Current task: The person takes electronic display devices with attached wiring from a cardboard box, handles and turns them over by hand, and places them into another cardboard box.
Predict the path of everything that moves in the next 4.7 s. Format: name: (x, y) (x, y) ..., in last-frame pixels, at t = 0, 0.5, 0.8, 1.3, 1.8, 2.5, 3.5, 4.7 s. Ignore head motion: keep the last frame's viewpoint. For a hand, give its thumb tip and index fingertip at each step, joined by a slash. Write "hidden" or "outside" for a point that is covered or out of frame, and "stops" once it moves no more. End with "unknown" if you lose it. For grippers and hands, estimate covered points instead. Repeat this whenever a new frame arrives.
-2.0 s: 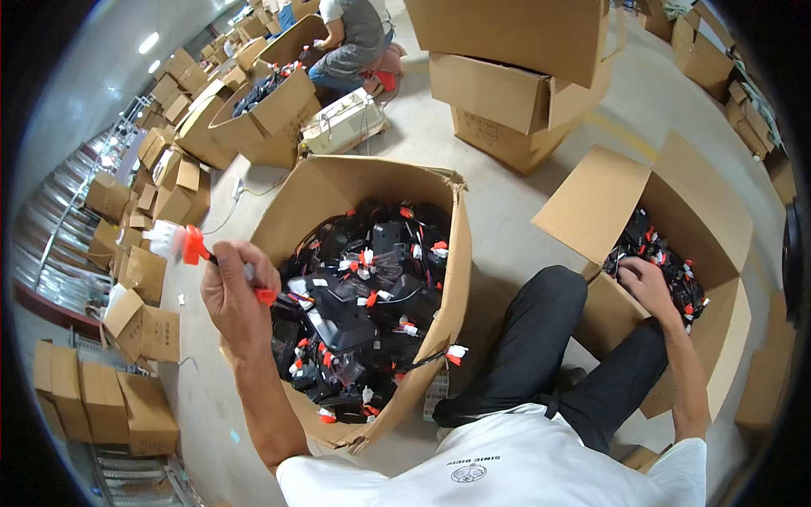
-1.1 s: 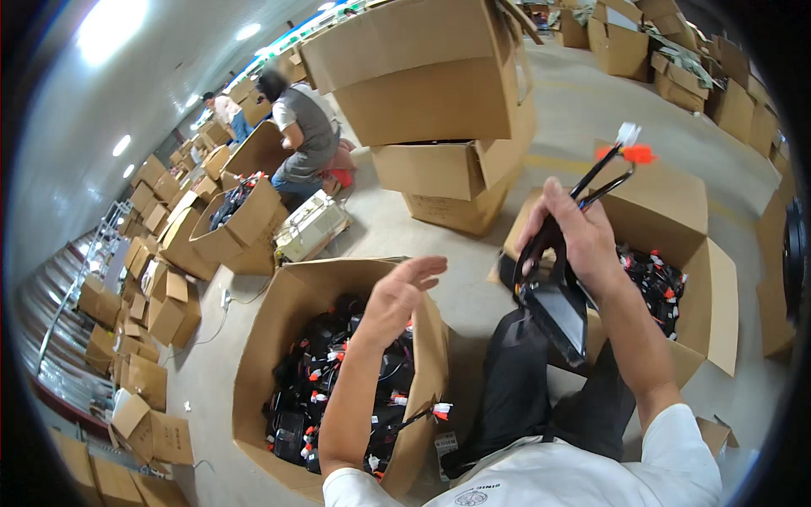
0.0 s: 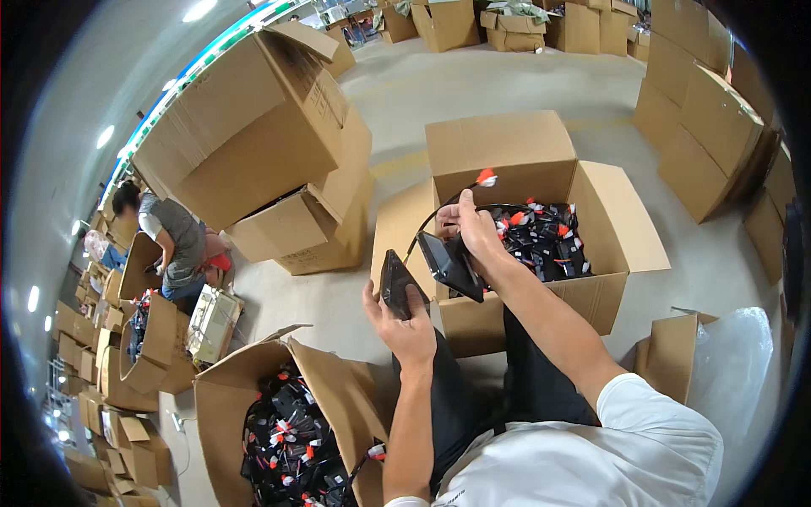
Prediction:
black display device with wires: (398, 284) (432, 292) (433, 295) (441, 318) (461, 329) (443, 318) (473, 238) (469, 218)
black display device with wires: (451, 266) (455, 295) (453, 303) (464, 325) (445, 312) (428, 298) (474, 231) (472, 208)
left hand: (408, 289)/(386, 279) (444, 305)/(420, 292) (452, 302)/(419, 289) (443, 327)/(427, 304) (415, 339)/(447, 320) (396, 338)/(407, 324) (489, 318)/(485, 301) (358, 258)/(367, 245)
right hand: (468, 188)/(442, 215) (477, 228)/(448, 251) (464, 249)/(445, 274) (481, 317)/(477, 293) (477, 290)/(476, 271) (479, 278)/(473, 264) (538, 207)/(518, 211) (499, 205)/(488, 211)

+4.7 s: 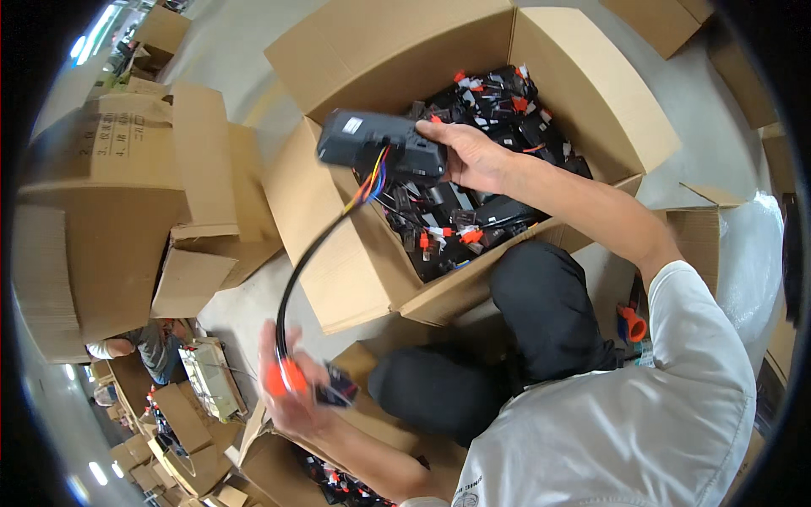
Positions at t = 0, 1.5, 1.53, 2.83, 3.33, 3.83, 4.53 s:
black display device with wires: (381, 146) (403, 136) stops
black display device with wires: hidden (402, 480) (402, 480) outside outside (463, 449) (378, 317)
black display device with wires: hidden hidden hidden hidden outside (476, 487) (405, 351)
left hand: (264, 385)/(263, 321) (386, 497)/(382, 492) (391, 499)/(385, 492) outside outside (403, 448)/(391, 437) (367, 461)/(339, 464)
right hand: (421, 125)/(406, 137) (471, 173)/(476, 171) (482, 182)/(486, 178) (481, 196)/(484, 194) (416, 310)/(406, 293) (418, 447)/(407, 434) (369, 289)/(363, 311)

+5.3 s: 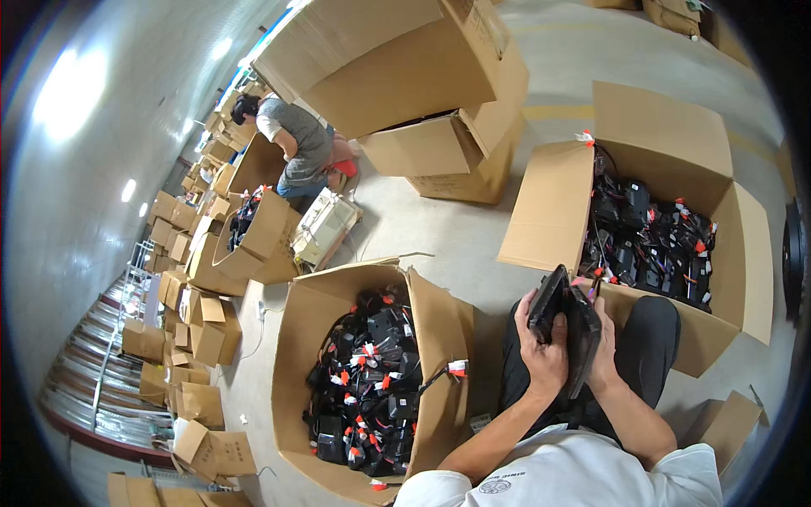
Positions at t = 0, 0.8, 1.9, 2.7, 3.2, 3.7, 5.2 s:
black display device with wires: (582, 340) (585, 298) (598, 233) (666, 207) (646, 214) (657, 217) (657, 217)
black display device with wires: (547, 304) (530, 315) (576, 268) (655, 212) hidden hidden hidden
left hand: (558, 317)/(534, 296) (538, 323)/(539, 311) (593, 304)/(590, 279) (585, 114)/(574, 107) (337, 307)/(336, 298) (355, 419)/(349, 411) (339, 436)/(330, 435)
right hand: (592, 301)/(571, 306) (614, 262)/(607, 269) (646, 250)/(634, 216) (669, 210)/(668, 216) (649, 243)/(654, 221) (672, 231)/(674, 239) (573, 300)/(570, 282)

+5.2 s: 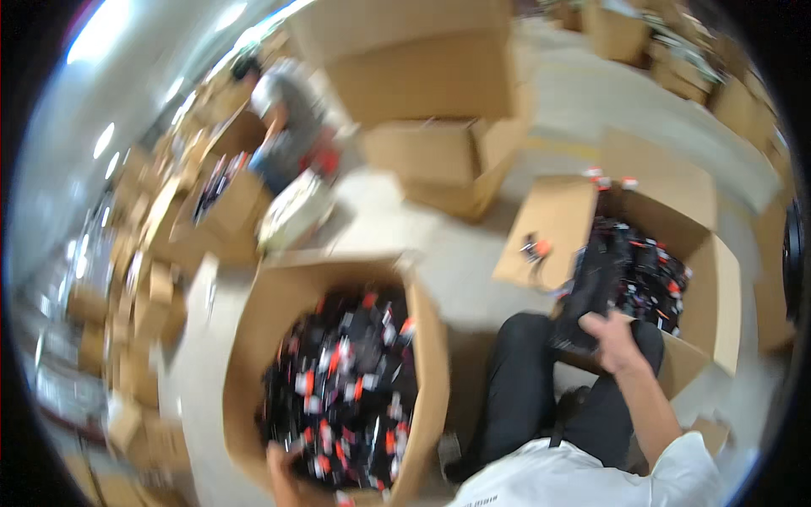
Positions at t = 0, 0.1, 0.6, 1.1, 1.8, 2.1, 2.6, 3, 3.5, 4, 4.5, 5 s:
black display device with wires: (588, 302) (558, 310) (597, 294) (601, 327) (578, 345) (588, 304) (649, 277) (656, 245) hidden hidden hidden hidden
black display device with wires: hidden hidden hidden (538, 325) (564, 338) (590, 315) (650, 278) (661, 241) (643, 262) (654, 254) stops
left hand: (292, 454)/(281, 452) (307, 396)/(301, 389) (393, 313)/(392, 304) (508, 306)/(512, 300) (549, 349)/(537, 336) (571, 336)/(562, 313) (566, 216)/(576, 227) (615, 214)/(602, 214) (525, 308)/(517, 303) (531, 313)/(524, 313) (552, 312)/(540, 314) (551, 309)/(539, 313)
right hand: (566, 314)/(560, 298) (557, 330)/(549, 317) (592, 319)/(586, 294) (599, 339)/(597, 317) (610, 311)/(601, 304) (615, 306)/(610, 285) (662, 308)/(655, 289) (666, 246)/(665, 246) (666, 256)/(672, 260) (652, 257)/(653, 254) (651, 348)/(636, 347) (654, 333)/(638, 334)

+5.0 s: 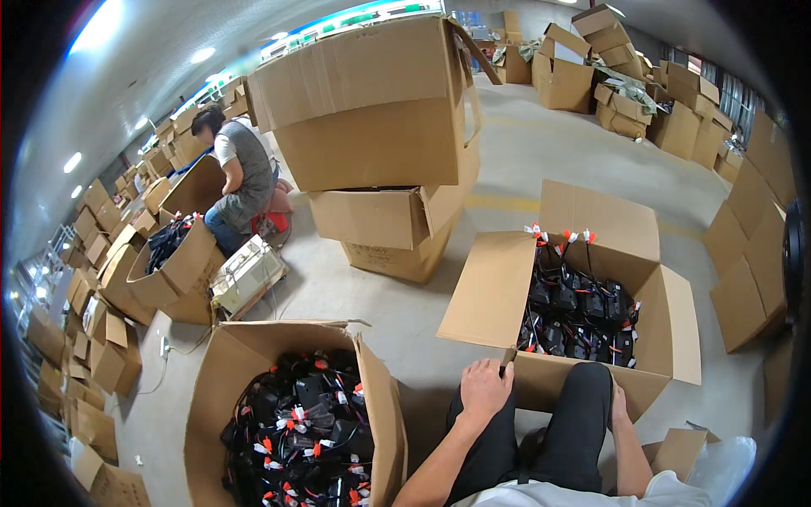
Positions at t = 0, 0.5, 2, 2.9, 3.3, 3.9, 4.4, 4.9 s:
black display device with wires: hidden hidden hidden (335, 431) (309, 444) (304, 435) (310, 433) (303, 381)
black display device with wires: hidden hidden hidden hidden hidden (355, 404) (353, 452) (445, 382)
left hand: (508, 365)/(497, 369) (511, 367)/(500, 370) (350, 444)/(350, 439) (367, 441)/(354, 428) (272, 438)/(275, 442) (239, 432)/(254, 403) (265, 383)/(290, 370) (308, 377)/(335, 381)
right hand: (613, 375)/(598, 378) (605, 382)/(590, 384) (614, 377)/(602, 379) (607, 385)/(601, 384) (608, 366)/(608, 370) (379, 433)/(386, 367) (365, 459)/(345, 409) (456, 393)/(460, 378)

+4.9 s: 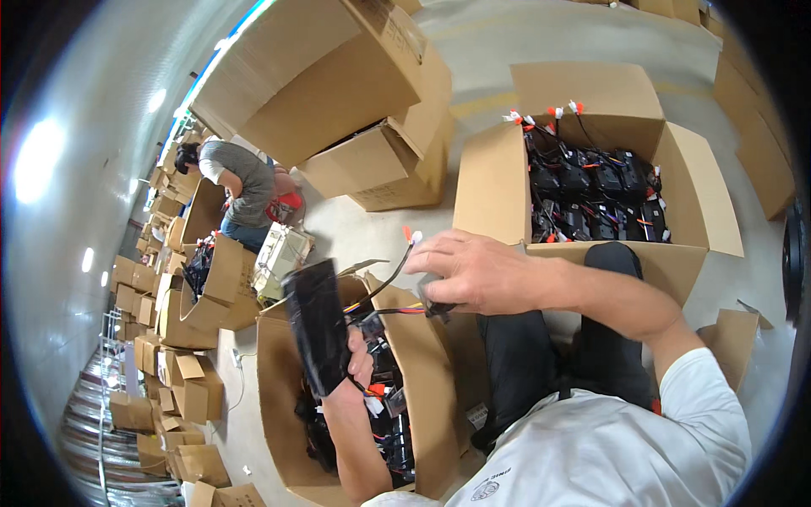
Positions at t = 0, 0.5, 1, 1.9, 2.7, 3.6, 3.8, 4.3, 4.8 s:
black display device with wires: (317, 327) (444, 291) (442, 280) (530, 267) (660, 177) (640, 168) (669, 177) (641, 177) (641, 177)
black display device with wires: (438, 294) (482, 303) (495, 307) (518, 297) (626, 199) hidden hidden hidden hidden
left hand: (321, 323)/(345, 319) (364, 306)/(363, 287) (400, 263)/(409, 263) (456, 274)/(463, 267) (552, 311)/(553, 298) (488, 284)/(482, 272) (536, 312)/(519, 294) (347, 356)/(344, 353) (369, 303)/(361, 315)
right hand: (454, 303)/(451, 286) (492, 314)/(479, 296) (516, 318)/(483, 288) (555, 248)/(552, 205) (668, 179)/(649, 180) (651, 172)/(645, 187) (672, 184)/(661, 198) (643, 200)/(649, 202) (630, 219)/(635, 220)

